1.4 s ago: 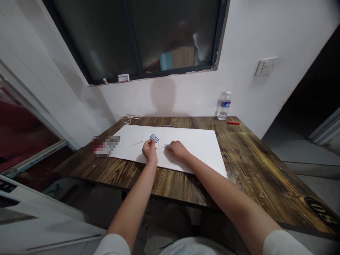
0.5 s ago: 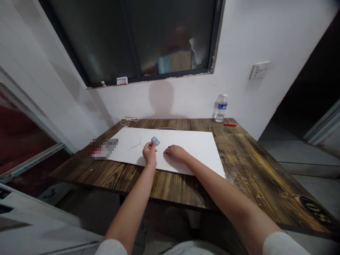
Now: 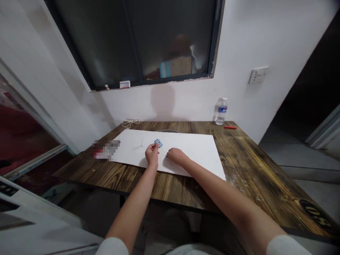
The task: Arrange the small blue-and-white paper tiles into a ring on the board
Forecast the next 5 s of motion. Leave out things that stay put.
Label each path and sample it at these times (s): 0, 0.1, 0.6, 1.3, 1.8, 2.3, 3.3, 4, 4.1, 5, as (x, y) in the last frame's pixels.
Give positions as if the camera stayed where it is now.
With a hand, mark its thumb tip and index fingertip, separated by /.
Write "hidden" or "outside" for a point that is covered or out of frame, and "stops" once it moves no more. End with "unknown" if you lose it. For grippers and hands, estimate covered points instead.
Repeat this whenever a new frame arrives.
stack of blue-and-white paper tiles: (158, 143) (158, 144) (159, 144) (160, 144) (160, 145) (160, 144) (174, 150) (178, 153) (179, 153) (181, 154)
blue-and-white paper tile: (167, 154) (167, 154) (167, 155) (167, 155) (167, 155) (167, 155) (183, 147) hidden hidden hidden
left hand: (159, 143)/(157, 145) (159, 143)/(157, 145) (160, 143)/(159, 145) (161, 144)/(159, 146) (161, 145)/(159, 146) (161, 144)/(160, 146) (175, 150)/(172, 152) (180, 156)/(175, 157) (180, 157)/(175, 158) (183, 155)/(181, 156)
right hand: (170, 156)/(170, 157) (170, 156)/(169, 157) (169, 156)/(169, 157) (168, 156)/(170, 155) (168, 156)/(170, 155) (170, 155)/(170, 155) (184, 150)/(184, 150) (180, 155)/(181, 154) (180, 156)/(181, 155) (183, 156)/(185, 156)

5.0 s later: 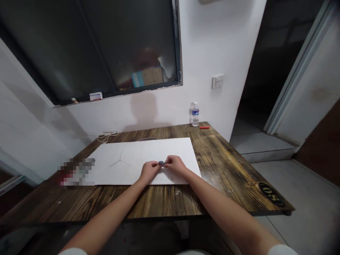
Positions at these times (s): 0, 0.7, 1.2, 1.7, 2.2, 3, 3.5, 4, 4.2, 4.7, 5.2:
stack of blue-and-white paper tiles: (161, 164) (167, 152) (169, 154) (169, 153) (169, 153) (168, 152) (167, 152) (168, 154) (168, 154) (167, 151) (165, 150)
left hand: (163, 165)/(162, 167) (170, 155)/(169, 154) (169, 157)/(168, 159) (170, 157)/(167, 159) (168, 154)/(168, 154) (169, 154)/(167, 156) (168, 153)/(166, 157) (167, 154)/(166, 158) (168, 154)/(166, 158) (166, 151)/(165, 155) (165, 150)/(163, 154)
right hand: (164, 166)/(165, 165) (168, 156)/(170, 154) (170, 156)/(170, 155) (170, 155)/(172, 154) (170, 155)/(170, 154) (169, 153)/(172, 153) (169, 153)/(171, 153) (170, 155)/(171, 154) (170, 155)/(171, 154) (169, 152)/(171, 152) (172, 150)/(174, 152)

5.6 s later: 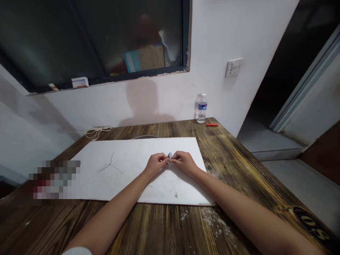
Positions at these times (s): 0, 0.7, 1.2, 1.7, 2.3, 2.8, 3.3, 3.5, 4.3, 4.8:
left hand: (170, 159)/(169, 162) (170, 160)/(169, 163) (170, 160)/(169, 163) (159, 151)/(158, 157) (157, 150)/(160, 152) (168, 160)/(166, 151) (177, 186)/(185, 180) (176, 182)/(181, 186) (174, 190)/(181, 186) (168, 162)/(164, 151)
right hand: (171, 160)/(173, 161) (173, 159)/(174, 160) (172, 158)/(173, 158) (167, 171)/(163, 169) (164, 185)/(159, 167) (170, 186)/(164, 167) (175, 162)/(169, 159) (179, 159)/(176, 161) (178, 160)/(174, 153) (185, 185)/(172, 176)

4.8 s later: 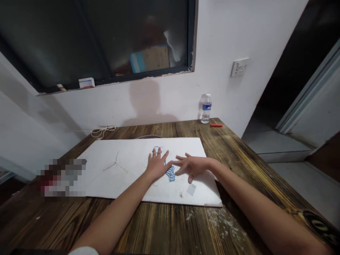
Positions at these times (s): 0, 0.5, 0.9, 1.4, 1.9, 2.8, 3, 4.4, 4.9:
left hand: (172, 161)/(168, 151) (186, 208)/(199, 190) (178, 167)/(179, 158) (174, 164)/(173, 154) (183, 179)/(187, 164) (178, 167)/(180, 158) (174, 162)/(175, 155) (148, 147)/(148, 153) (169, 160)/(169, 159)
right hand: (189, 184)/(176, 175) (184, 152)/(180, 151) (184, 157)/(179, 152) (177, 176)/(168, 161) (185, 153)/(181, 150) (182, 162)/(177, 155) (183, 160)/(179, 154) (191, 148)/(191, 147) (187, 160)/(187, 155)

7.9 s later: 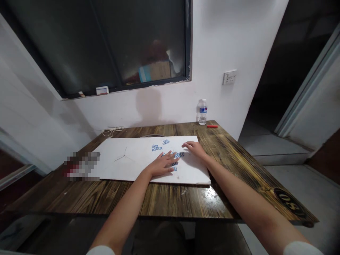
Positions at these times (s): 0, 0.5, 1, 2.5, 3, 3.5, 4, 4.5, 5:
left hand: (175, 171)/(180, 160) (169, 162)/(171, 159) (168, 160)/(170, 157) (166, 157)/(167, 157) stops
right hand: (184, 144)/(182, 148) (189, 150)/(188, 149) (187, 159)/(185, 150) (183, 156)/(181, 153) (182, 158)/(179, 154) (180, 157)/(180, 155) (183, 157)/(180, 154) (186, 153)/(183, 147) (182, 155)/(177, 158)

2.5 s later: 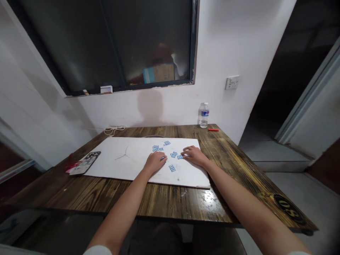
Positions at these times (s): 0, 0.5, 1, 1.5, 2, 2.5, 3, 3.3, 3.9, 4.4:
left hand: (166, 158)/(167, 158) (166, 158)/(167, 158) (166, 157)/(167, 158) (166, 157)/(167, 158) (166, 158)/(167, 158) (165, 157)/(167, 159) (166, 157)/(167, 158) (166, 158)/(167, 157) (170, 162)/(172, 159) (159, 154)/(156, 157)
right hand: (183, 157)/(181, 155) (182, 159)/(180, 156) (181, 158)/(181, 157) (184, 159)/(180, 156) (186, 155)/(184, 149) (183, 157)/(178, 159) (184, 152)/(182, 158) (189, 145)/(185, 140) (179, 159)/(176, 156) (182, 155)/(182, 151)

